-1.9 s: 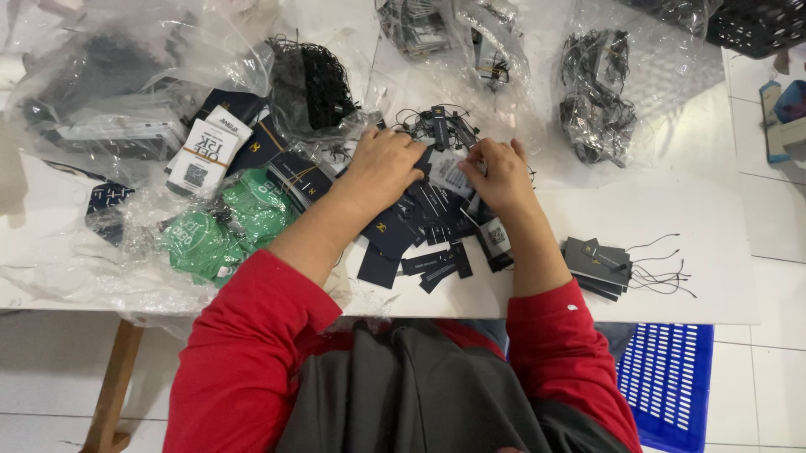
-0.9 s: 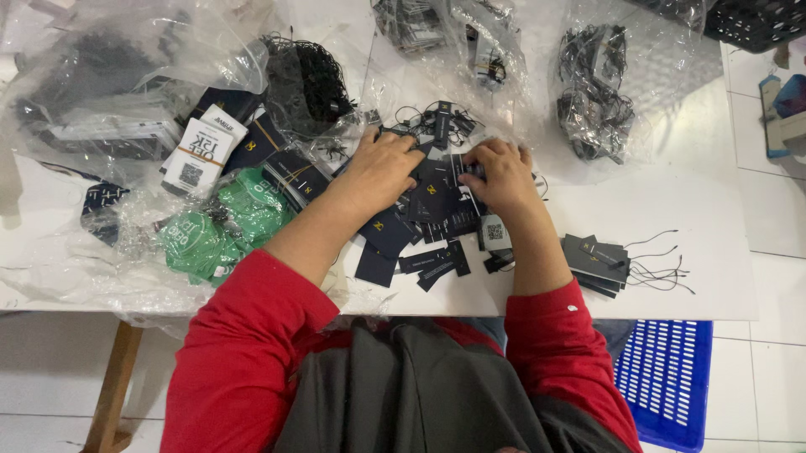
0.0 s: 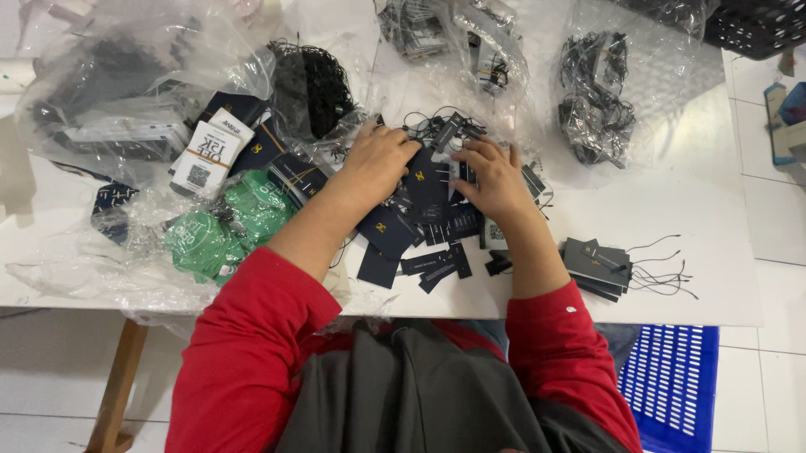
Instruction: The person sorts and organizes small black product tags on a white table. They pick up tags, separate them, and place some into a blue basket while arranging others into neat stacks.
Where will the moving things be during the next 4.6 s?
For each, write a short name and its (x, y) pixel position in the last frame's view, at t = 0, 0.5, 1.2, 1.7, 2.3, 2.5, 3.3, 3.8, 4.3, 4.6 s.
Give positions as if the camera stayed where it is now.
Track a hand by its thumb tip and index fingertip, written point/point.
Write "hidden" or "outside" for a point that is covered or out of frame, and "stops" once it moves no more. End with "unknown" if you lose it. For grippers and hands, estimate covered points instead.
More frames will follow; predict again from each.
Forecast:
navy hang tag set with string: hidden hidden hidden hidden (421, 157) (427, 142) (443, 148) (447, 142) (448, 147) (454, 124)
dark tag with gold logo: (422, 179) (436, 195) (442, 144) (444, 130) stops
left hand: (407, 175)/(420, 148) (422, 209)/(438, 161) (405, 158)/(413, 138) (413, 164)/(419, 120) (421, 146)/(428, 119) (423, 150)/(431, 121) (421, 142)/(425, 122) (434, 149)/(433, 131) (436, 141)/(436, 132) (419, 126)/(420, 115)
right hand: (452, 188)/(454, 157) (453, 183)/(451, 158) (459, 183)/(460, 157) (447, 177)/(451, 148) (440, 159)/(445, 133) (442, 160)/(444, 145) (472, 144)/(473, 138) (468, 148)/(470, 141) (466, 151)/(469, 141) (490, 136)/(497, 119)

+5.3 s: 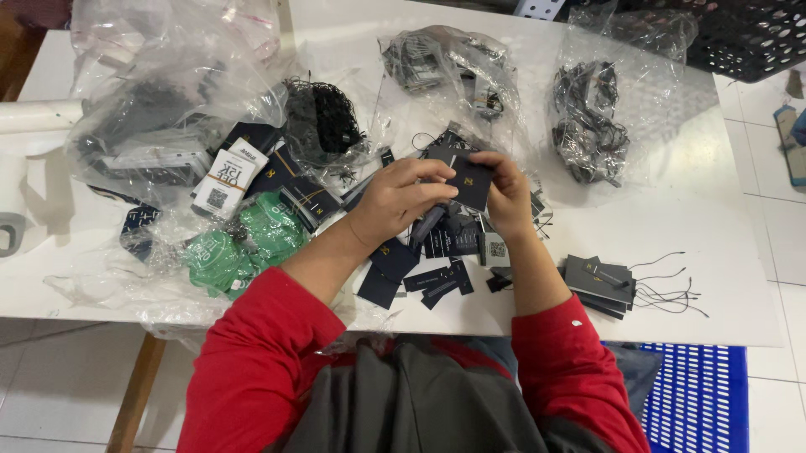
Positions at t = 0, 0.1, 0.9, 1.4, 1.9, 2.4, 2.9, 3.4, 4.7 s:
navy hang tag set with string: (461, 177) (468, 178) (465, 175) (451, 156) (466, 179) (468, 178) (480, 194) (475, 192) (467, 225)
left hand: (445, 201)/(451, 191) (443, 200)/(455, 192) (440, 184)/(447, 170) (424, 165)/(434, 153) (439, 182)/(450, 173) (442, 184)/(452, 168) (452, 189)/(463, 168) (450, 185)/(459, 170) (472, 218)/(476, 172)
right hand: (475, 174)/(473, 157) (484, 172)/(485, 153) (492, 171)/(500, 139) (480, 173)/(475, 158) (480, 173)/(481, 163) (585, 150)/(583, 146) (638, 121)/(631, 115) (517, 161)/(514, 166) (552, 135)/(542, 133)

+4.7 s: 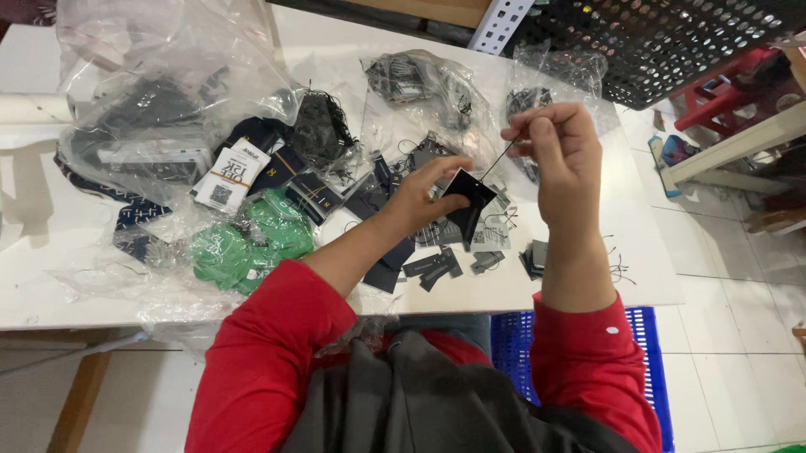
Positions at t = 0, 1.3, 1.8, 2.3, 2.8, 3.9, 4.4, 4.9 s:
navy hang tag set with string: (467, 204) (435, 181) (440, 185) (438, 188) (428, 179) (425, 195) (436, 191) (426, 196)
left hand: (464, 204)/(468, 164) (432, 174)/(438, 159) (433, 183)/(440, 168) (436, 182)/(439, 166) (428, 174)/(430, 157) (422, 168)/(423, 161) (419, 167)/(422, 154) (422, 180)/(425, 173)
right hand: (543, 122)/(535, 121) (475, 156)/(473, 153) (475, 158)/(466, 156) (468, 160)/(466, 153) (445, 177)/(455, 151) (446, 179)/(445, 159) (451, 176)/(460, 160) (451, 173)/(459, 161)

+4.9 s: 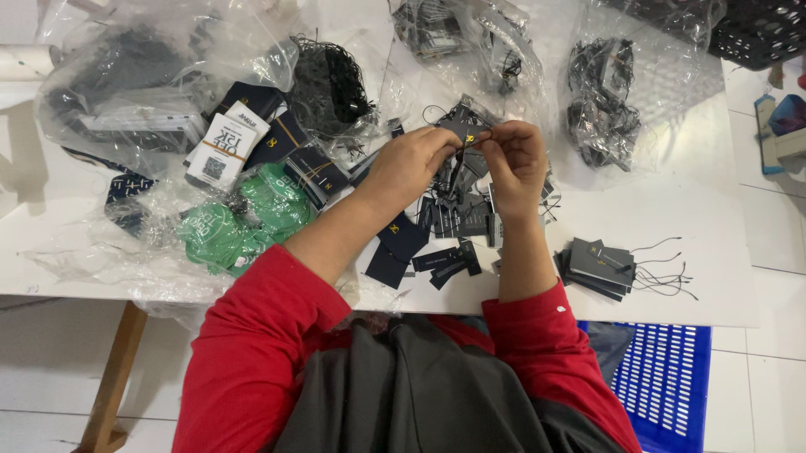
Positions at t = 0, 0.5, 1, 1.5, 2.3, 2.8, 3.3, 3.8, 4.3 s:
navy hang tag set with string: (455, 170) (452, 166) (454, 158) (454, 155) (443, 163) (444, 163) (435, 171) (443, 181) (442, 168)
left hand: (452, 151)/(456, 143) (454, 142)/(456, 134) (453, 137)/(459, 129) (450, 142)/(453, 132) (450, 135)/(453, 130) (450, 146)/(444, 131) (436, 120)/(438, 109) (450, 152)/(460, 144) (430, 118)/(425, 95)
right hand: (489, 143)/(500, 129) (489, 141)/(487, 135) (471, 153)/(479, 124) (472, 151)/(483, 117) (470, 152)/(477, 116) (457, 161)/(461, 124) (464, 157)/(472, 128) (451, 167)/(456, 145) (477, 142)/(476, 143)

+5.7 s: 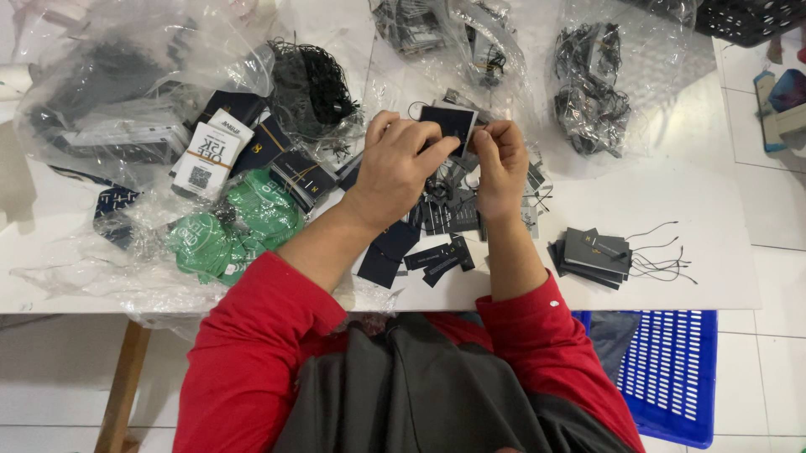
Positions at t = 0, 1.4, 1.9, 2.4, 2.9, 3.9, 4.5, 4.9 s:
navy hang tag set with string: (446, 130) (597, 232) (590, 249) stops
navy hang tag set with string: hidden hidden hidden (393, 173) (393, 173) (389, 163) (411, 152) (427, 143)
left hand: (436, 155)/(455, 138) (606, 258)/(637, 223) (525, 191)/(541, 161) (400, 147)/(399, 129) (390, 145)/(392, 115) (379, 180)/(387, 121) (408, 146)/(420, 108) (417, 142)/(431, 99)
right hand: (481, 132)/(481, 134) (769, 241)/(772, 240) (725, 244)/(743, 232) (444, 151)/(444, 130) (423, 170)/(426, 134) (416, 185)/(414, 160) (429, 169)/(442, 131) (458, 154)/(463, 128)

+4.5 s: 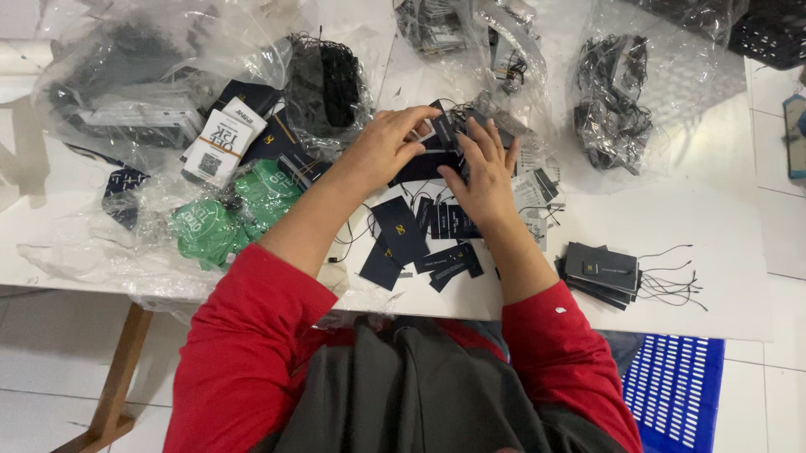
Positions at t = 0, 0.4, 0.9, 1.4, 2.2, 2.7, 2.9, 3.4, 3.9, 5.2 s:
navy hang tag set with string: (426, 154) (442, 146) (456, 133) (450, 145) (441, 136) (446, 142) (441, 136) (474, 157) (510, 164) (638, 272)
gray QR code label: hidden (432, 170) (451, 179) stops
left hand: (422, 147)/(437, 110) (431, 144)/(449, 102) (436, 138)/(447, 114) (432, 139)/(442, 116) (424, 128)/(435, 110) (428, 137)/(437, 116) (426, 128)/(433, 107) (464, 185)/(464, 114) (491, 194)/(506, 130) (446, 155)/(451, 130)
right hand: (443, 172)/(458, 134) (472, 160)/(479, 133) (484, 155)/(484, 137) (470, 175)/(472, 138) (507, 147)/(497, 146) (495, 152)/(478, 148) (512, 147)/(499, 155) (557, 144)/(539, 146) (600, 147)/(575, 149) (536, 189)/(534, 180)

